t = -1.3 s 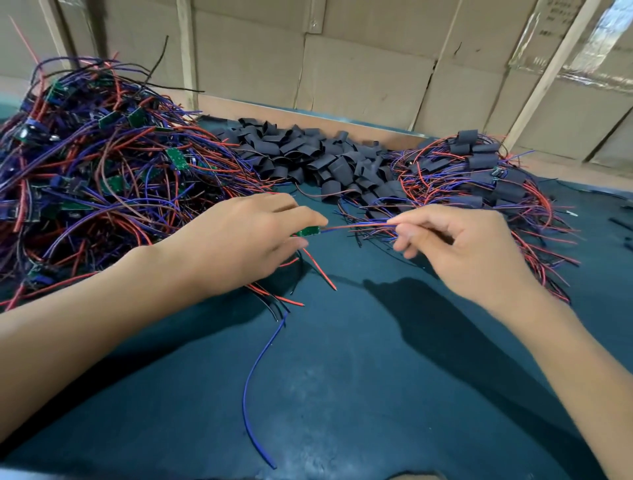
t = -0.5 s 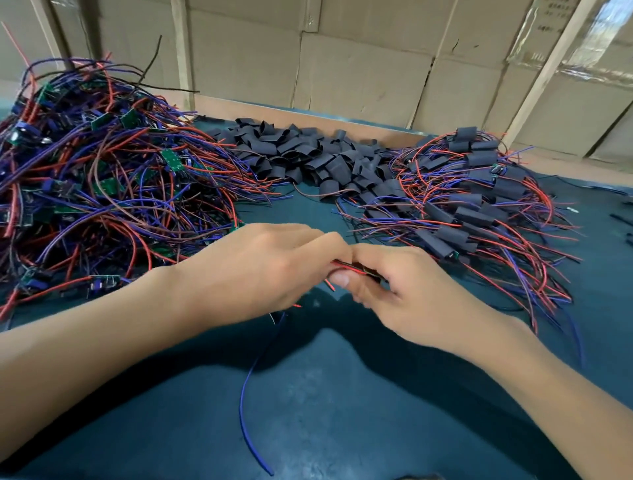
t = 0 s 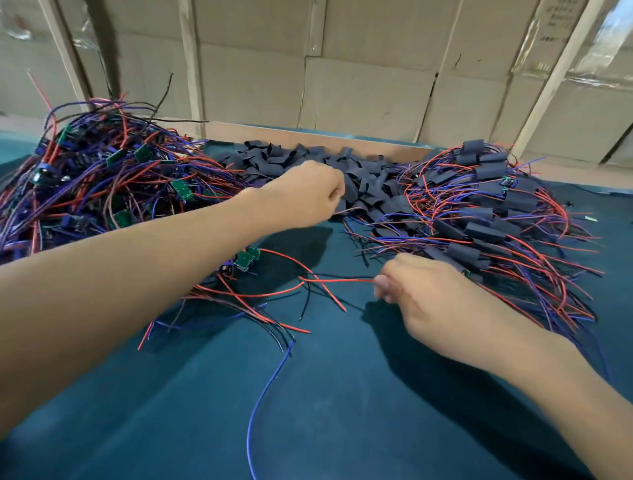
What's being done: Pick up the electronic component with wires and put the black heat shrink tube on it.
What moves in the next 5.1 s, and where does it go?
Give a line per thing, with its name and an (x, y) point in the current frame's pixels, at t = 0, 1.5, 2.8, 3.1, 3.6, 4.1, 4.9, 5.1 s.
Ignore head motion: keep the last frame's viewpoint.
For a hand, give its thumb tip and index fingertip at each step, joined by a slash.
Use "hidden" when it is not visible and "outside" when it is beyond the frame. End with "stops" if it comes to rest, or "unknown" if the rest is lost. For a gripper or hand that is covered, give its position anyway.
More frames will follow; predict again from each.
green circuit board with wires: (364, 280) (369, 249) (421, 253) (409, 240) (359, 246) (360, 257) (349, 277) (398, 227)
black heat shrink tube: hidden (326, 252) (291, 235) (297, 229) (324, 242) (335, 256) (335, 277) (405, 225)
left hand: (330, 189)/(327, 199) (329, 274)/(321, 180) (286, 240)/(303, 197) (296, 245)/(308, 193) (324, 256)/(340, 196) (332, 263)/(351, 209) (324, 278)/(338, 237) (299, 281)/(308, 260)
right hand: (380, 278)/(383, 294) (383, 252)/(383, 269) (384, 269)/(397, 254) (406, 262)/(385, 228) (379, 255)/(373, 240) (379, 258)/(388, 234) (356, 282)/(356, 273) (426, 228)/(430, 217)

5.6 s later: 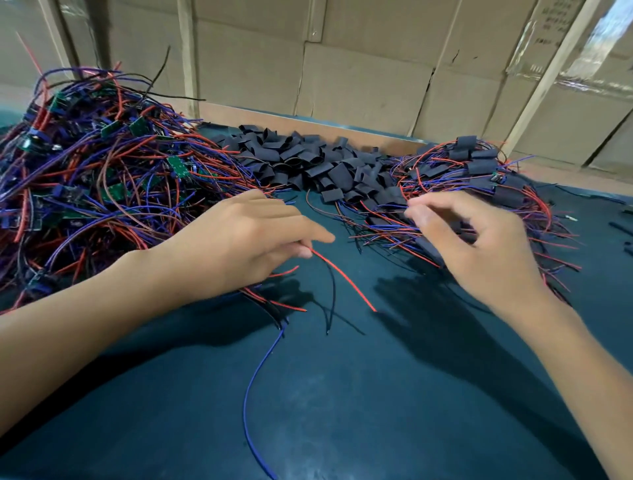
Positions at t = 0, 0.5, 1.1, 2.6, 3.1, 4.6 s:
green circuit board with wires: (307, 246) (306, 246) (364, 252) (453, 293) (369, 235) (379, 271)
black heat shrink tube: hidden hidden hidden (347, 208) (332, 237) (297, 205)
left hand: (309, 242)/(324, 231) (325, 260)/(347, 211) (321, 239)/(327, 238) (342, 221)/(350, 201) (329, 257)/(337, 230) (291, 207)/(304, 196)
right hand: (422, 213)/(411, 207) (388, 240)/(367, 246) (402, 233)/(391, 185) (410, 205)/(387, 220) (382, 238)/(369, 252) (368, 280)/(368, 265)

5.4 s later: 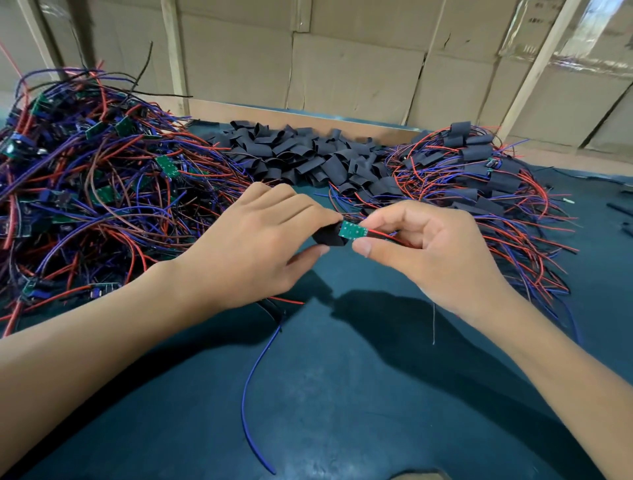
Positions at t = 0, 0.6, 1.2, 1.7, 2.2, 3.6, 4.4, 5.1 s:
green circuit board with wires: (352, 231) (354, 235) (358, 234) (358, 234) (358, 233) (377, 209) hidden hidden
black heat shrink tube: (329, 235) (330, 231) (332, 229) (334, 232) (338, 232) (381, 207) hidden hidden
green circuit board with wires: hidden hidden hidden hidden hidden hidden (302, 211) (322, 237)
left hand: (323, 242)/(329, 215) (326, 240)/(331, 210) (323, 241)/(329, 212) (320, 240)/(332, 211) (324, 242)/(336, 213) (296, 223)/(287, 201) (298, 217)/(321, 187) (336, 248)/(347, 181)
right hand: (359, 247)/(363, 229) (370, 235)/(367, 233) (373, 237)/(373, 243) (370, 235)/(368, 240) (374, 230)/(365, 231) (401, 214)/(406, 206) (415, 196)/(413, 183) (373, 229)/(369, 231)

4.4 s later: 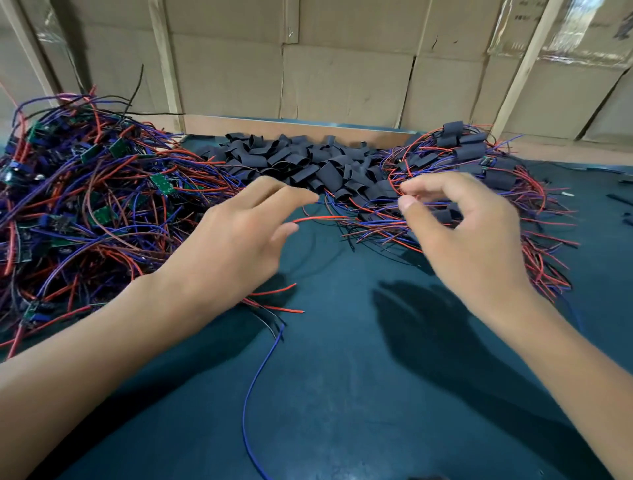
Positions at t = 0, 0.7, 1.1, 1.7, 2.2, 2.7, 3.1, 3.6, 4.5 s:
green circuit board with wires: (295, 221) (316, 245) (341, 274) (389, 309) (406, 287) (415, 223) (414, 222) (400, 233) (362, 231)
black heat shrink tube: hidden hidden hidden hidden hidden (304, 192) (310, 232) (344, 247) (285, 217)
left hand: (291, 226)/(313, 196) (329, 256)/(336, 189) (309, 244)/(312, 240) (298, 175)/(295, 171) (318, 182)/(308, 182) (306, 205)/(311, 164) (303, 243)/(316, 217) (335, 261)/(346, 239) (282, 235)/(285, 199)
right hand: (406, 200)/(404, 187) (367, 235)/(364, 237) (355, 256)/(354, 211) (373, 272)/(372, 286) (386, 244)/(347, 240) (378, 209)/(377, 229) (370, 206)/(372, 217) (355, 227)/(362, 221) (372, 234)/(367, 229)

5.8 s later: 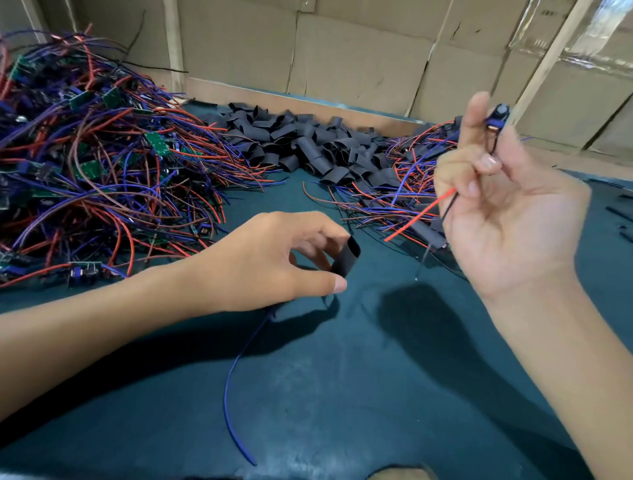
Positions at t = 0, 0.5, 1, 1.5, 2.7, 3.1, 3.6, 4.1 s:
green circuit board with wires: (497, 117) (459, 137) (447, 163) (452, 165) (364, 200) (371, 198) (354, 198) (471, 168)
black heat shrink tube: (345, 257) (369, 282) (378, 288) (387, 294) (334, 202) (348, 208) (342, 200) (471, 168)
left hand: (341, 286)/(349, 249) (363, 308)/(379, 271) (369, 312)/(386, 270) (378, 315)/(394, 273) (322, 210)/(331, 170) (335, 220)/(339, 176) (330, 208)/(338, 159) (281, 197)/(295, 180)
right hand: (481, 138)/(481, 131) (460, 141)/(444, 139) (445, 157)/(422, 152) (445, 156)/(438, 155) (381, 182)/(404, 187) (389, 179)/(423, 184) (356, 206)/(402, 162) (486, 164)/(522, 148)

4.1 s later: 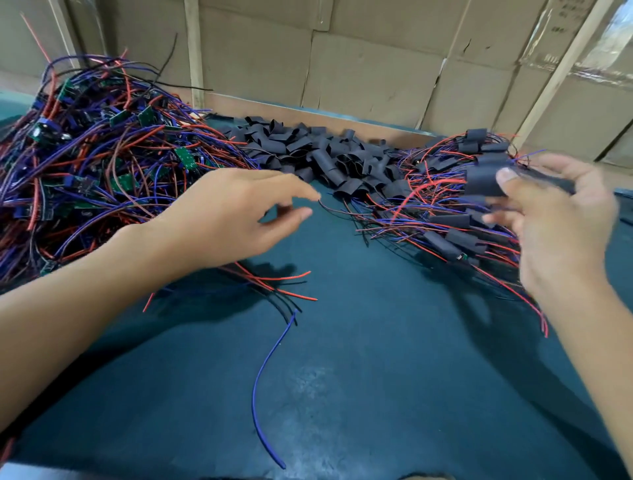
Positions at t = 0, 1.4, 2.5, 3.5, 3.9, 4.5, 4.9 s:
black heat shrink tube: (487, 180) (501, 211) stops
green circuit board with wires: hidden (296, 245) (355, 257) (433, 128) (444, 210) (490, 204) (490, 201)
black heat shrink tube: hidden hidden hidden hidden hidden (364, 187) (368, 225)
left hand: (304, 208)/(317, 192) (309, 251)/(311, 241) (310, 239)/(312, 234) (350, 108)/(364, 153) (363, 186)/(336, 186) (371, 214)/(369, 188) (373, 252)/(372, 223)
right hand: (502, 177)/(538, 162) (394, 226)/(390, 230) (359, 265)/(361, 253) (387, 225)/(375, 244) (390, 225)/(384, 223) (408, 208)/(422, 198) (411, 209)/(426, 191)

